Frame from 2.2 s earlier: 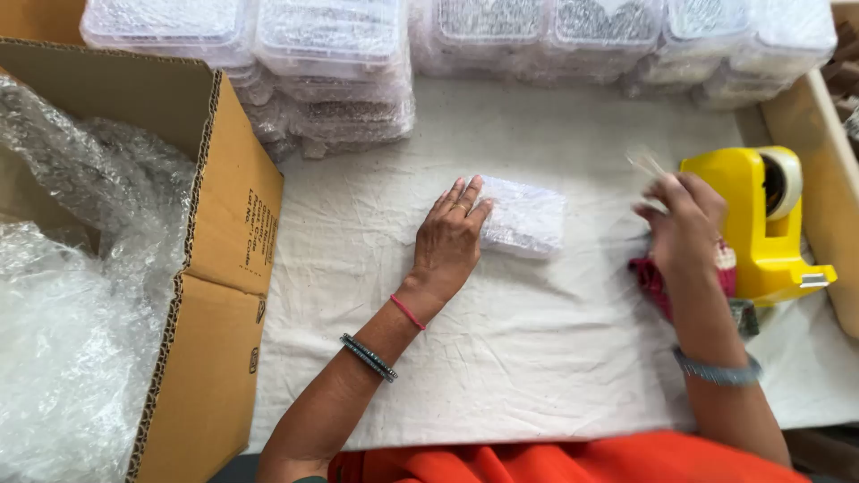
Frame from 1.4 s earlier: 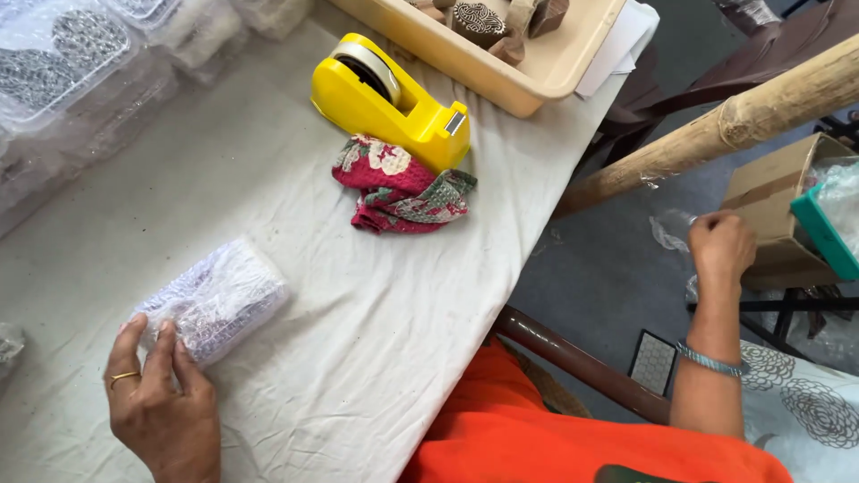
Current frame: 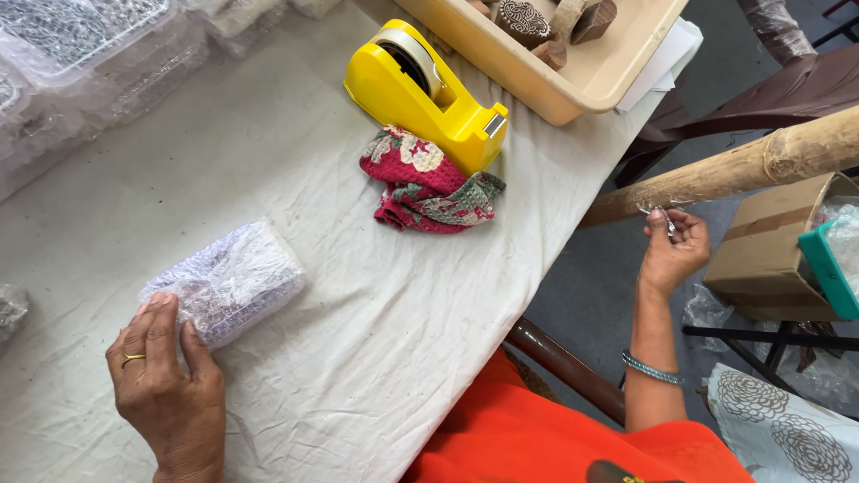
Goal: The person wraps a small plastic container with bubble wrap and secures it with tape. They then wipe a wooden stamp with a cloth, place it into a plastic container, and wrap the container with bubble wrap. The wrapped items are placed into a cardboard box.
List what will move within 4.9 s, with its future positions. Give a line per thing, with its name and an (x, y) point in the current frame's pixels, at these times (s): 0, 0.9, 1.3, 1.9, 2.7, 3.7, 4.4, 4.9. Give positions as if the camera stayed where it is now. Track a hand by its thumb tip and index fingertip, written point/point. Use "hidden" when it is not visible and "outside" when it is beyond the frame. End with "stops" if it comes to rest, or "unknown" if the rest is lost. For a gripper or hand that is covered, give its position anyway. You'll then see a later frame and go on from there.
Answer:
bubble-wrapped plastic container: (224, 284) (221, 301) (219, 302) (221, 299) (212, 306) (224, 309) stops
strip of clear tape: hidden hidden hidden (488, 101) (522, 141) (192, 295) (188, 304) (186, 296)
left hand: (186, 330)/(174, 306) (186, 335)/(170, 311) (185, 336)/(170, 309) (188, 335)/(169, 308) (189, 338)/(77, 333) (202, 328)/(179, 313) stops
right hand: (655, 208)/(669, 210) (508, 91)/(506, 77) (486, 118)/(481, 113) (536, 123)/(531, 131) (536, 145)/(537, 149) (176, 308)/(203, 289) (195, 315)/(158, 295) (175, 294)/(197, 284)

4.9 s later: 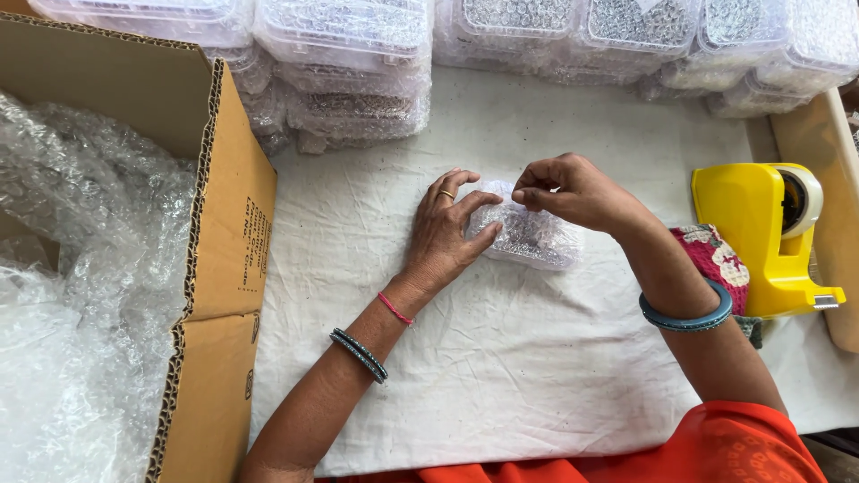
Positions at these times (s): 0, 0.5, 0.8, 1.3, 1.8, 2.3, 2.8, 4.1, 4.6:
strip of clear tape: hidden hidden hidden hidden hidden hidden hidden (823, 329) (520, 231)
left hand: (499, 229)/(496, 205) (499, 228)/(494, 202) (499, 228)/(495, 201) (497, 228)/(499, 205) (498, 223)/(499, 198) (470, 229)/(473, 200) (493, 236)/(497, 195) (498, 240)/(493, 195) (503, 241)/(497, 195)
right hand: (515, 194)/(517, 198) (503, 199)/(518, 202) (503, 202)/(520, 198) (506, 211)/(545, 201) (600, 200)/(613, 195) (718, 288)/(730, 280) (835, 281)/(828, 272) (821, 326)/(824, 339) (525, 240)/(521, 230)

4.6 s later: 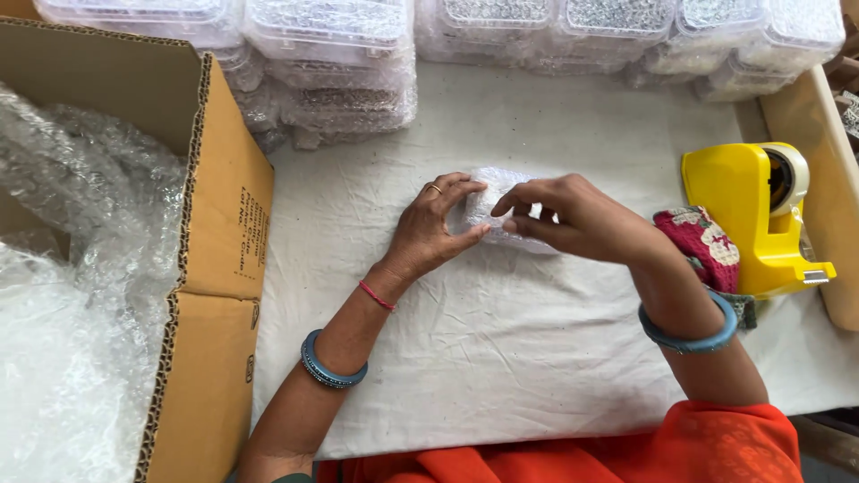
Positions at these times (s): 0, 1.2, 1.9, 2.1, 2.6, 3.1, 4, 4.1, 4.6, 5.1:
bubble-wrapped plastic container: (510, 208) (523, 209) (531, 207) (531, 207) (518, 208) (522, 207) (513, 207) (512, 207) (509, 207) (522, 207)
strip of clear tape: hidden hidden hidden hidden (799, 224) (790, 291) (535, 213) (533, 213) (525, 206) hidden
left hand: (490, 231)/(483, 187) (489, 230)/(484, 186) (506, 242)/(499, 166) (486, 255)/(484, 155) (485, 255)/(476, 149) (490, 251)/(481, 153) (493, 252)/(475, 161) stops
right hand: (507, 227)/(503, 218) (564, 201)/(582, 172) (849, 275)/(848, 268) (816, 258)/(810, 250) (824, 249)/(826, 259) (797, 294)/(791, 293) (538, 214)/(534, 208) (536, 213)/(533, 208) (526, 213)/(534, 196) (556, 210)/(586, 164)

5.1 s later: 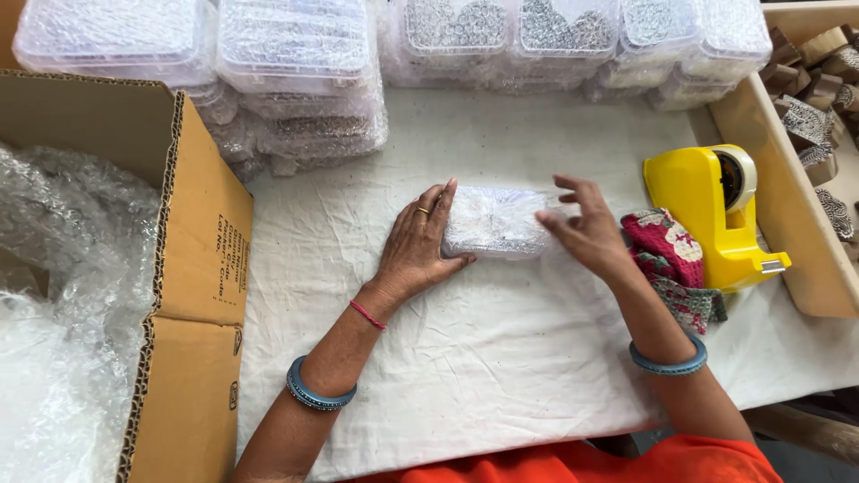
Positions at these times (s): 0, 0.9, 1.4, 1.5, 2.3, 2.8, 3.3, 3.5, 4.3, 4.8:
bubble-wrapped plastic container: (497, 223) (496, 229) (505, 227) (503, 229) (487, 221) (491, 221) (492, 213) (479, 209) (443, 199) (459, 211)
left hand: (475, 266)/(452, 181) (423, 196)/(432, 165) (483, 196)/(477, 166) (484, 197)/(477, 169) (449, 201)/(448, 195) (456, 197)/(444, 186) (663, 352)/(649, 290) outside (394, 199)/(416, 191) (388, 201)/(429, 198)
right hand: (529, 224)/(554, 178) (568, 240)/(546, 217) (505, 262)/(538, 190) (508, 260)/(537, 189) (517, 264)/(538, 183) (537, 225)/(527, 204) (542, 213)/(532, 195) (533, 210)/(527, 194) (496, 210)/(498, 178) (482, 261)/(478, 185)

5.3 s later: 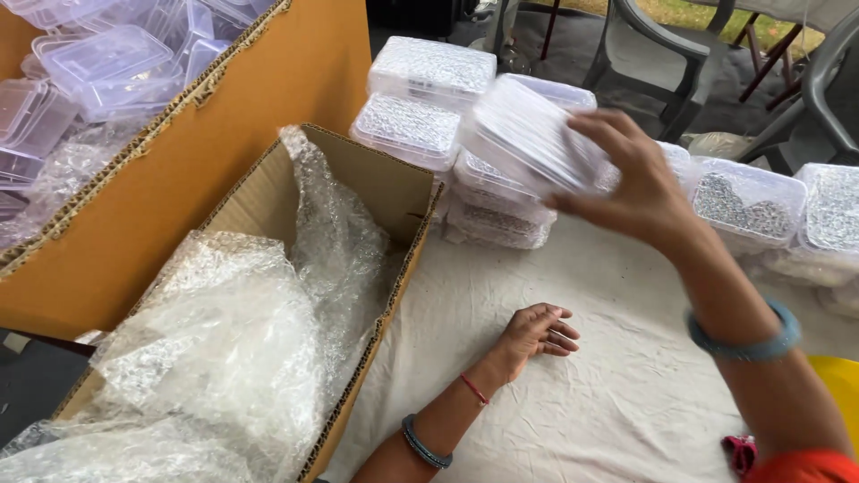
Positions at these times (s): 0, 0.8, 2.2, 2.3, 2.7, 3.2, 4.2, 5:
bubble-wrapped plastic container: (532, 141) (400, 102) hidden hidden hidden hidden (405, 104) (405, 104)
red floral cloth: (738, 453) (738, 453) (738, 453) (738, 453) (738, 453) (738, 453) (760, 431) (583, 360)
carved heart-shaped wooden stamp: hidden hidden outside outside outside outside (594, 350) (604, 339)
left hand: (555, 308)/(569, 317) (559, 317)/(570, 325) (586, 320)/(590, 321) (593, 321)/(597, 320) (577, 326)/(580, 322) (565, 324)/(568, 321) (578, 316)/(617, 342) (586, 307)/(601, 338)
right hand: (547, 210)/(569, 123) (421, 150)/(419, 83) outside outside outside outside (724, 444)/(757, 404) (599, 360)/(612, 354)

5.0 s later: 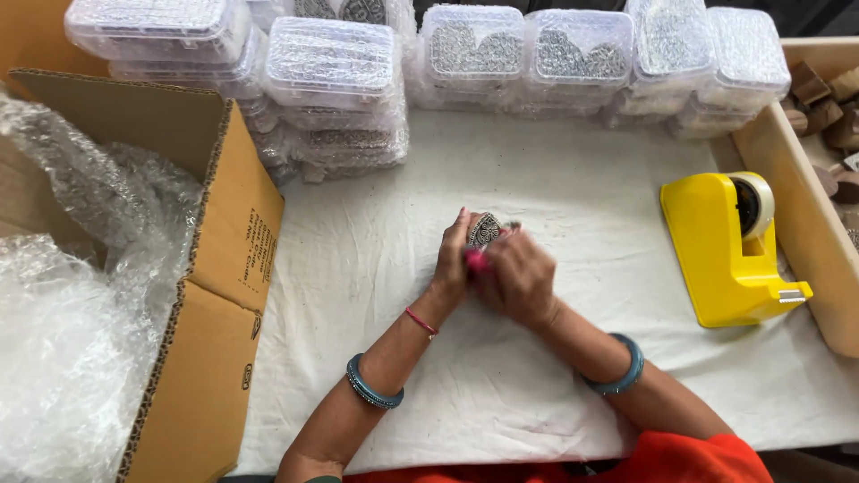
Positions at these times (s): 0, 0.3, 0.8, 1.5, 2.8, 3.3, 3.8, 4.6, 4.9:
red floral cloth: (483, 258) (484, 260) (519, 239) (521, 250) (520, 249) (512, 231) (517, 239) stops
carved heart-shaped wooden stamp: (485, 232) (491, 234) (477, 238) (486, 222) (508, 224) (497, 225) (502, 227) (492, 224) (490, 225)
left hand: (464, 206)/(484, 232) (467, 207)/(490, 237) (447, 204)/(496, 215) (465, 206)/(481, 220) (496, 233)/(503, 214) (500, 240)/(489, 216) (502, 235)/(484, 217) (481, 222)/(480, 212) (484, 224)/(478, 205)
right hand: (480, 254)/(491, 244) (477, 259)/(492, 250) (524, 215)/(530, 211) (516, 227)/(527, 219) (515, 228)/(526, 215) (516, 237)/(515, 208) (531, 239)/(520, 194) (520, 234)/(526, 208) (520, 237)/(519, 205)

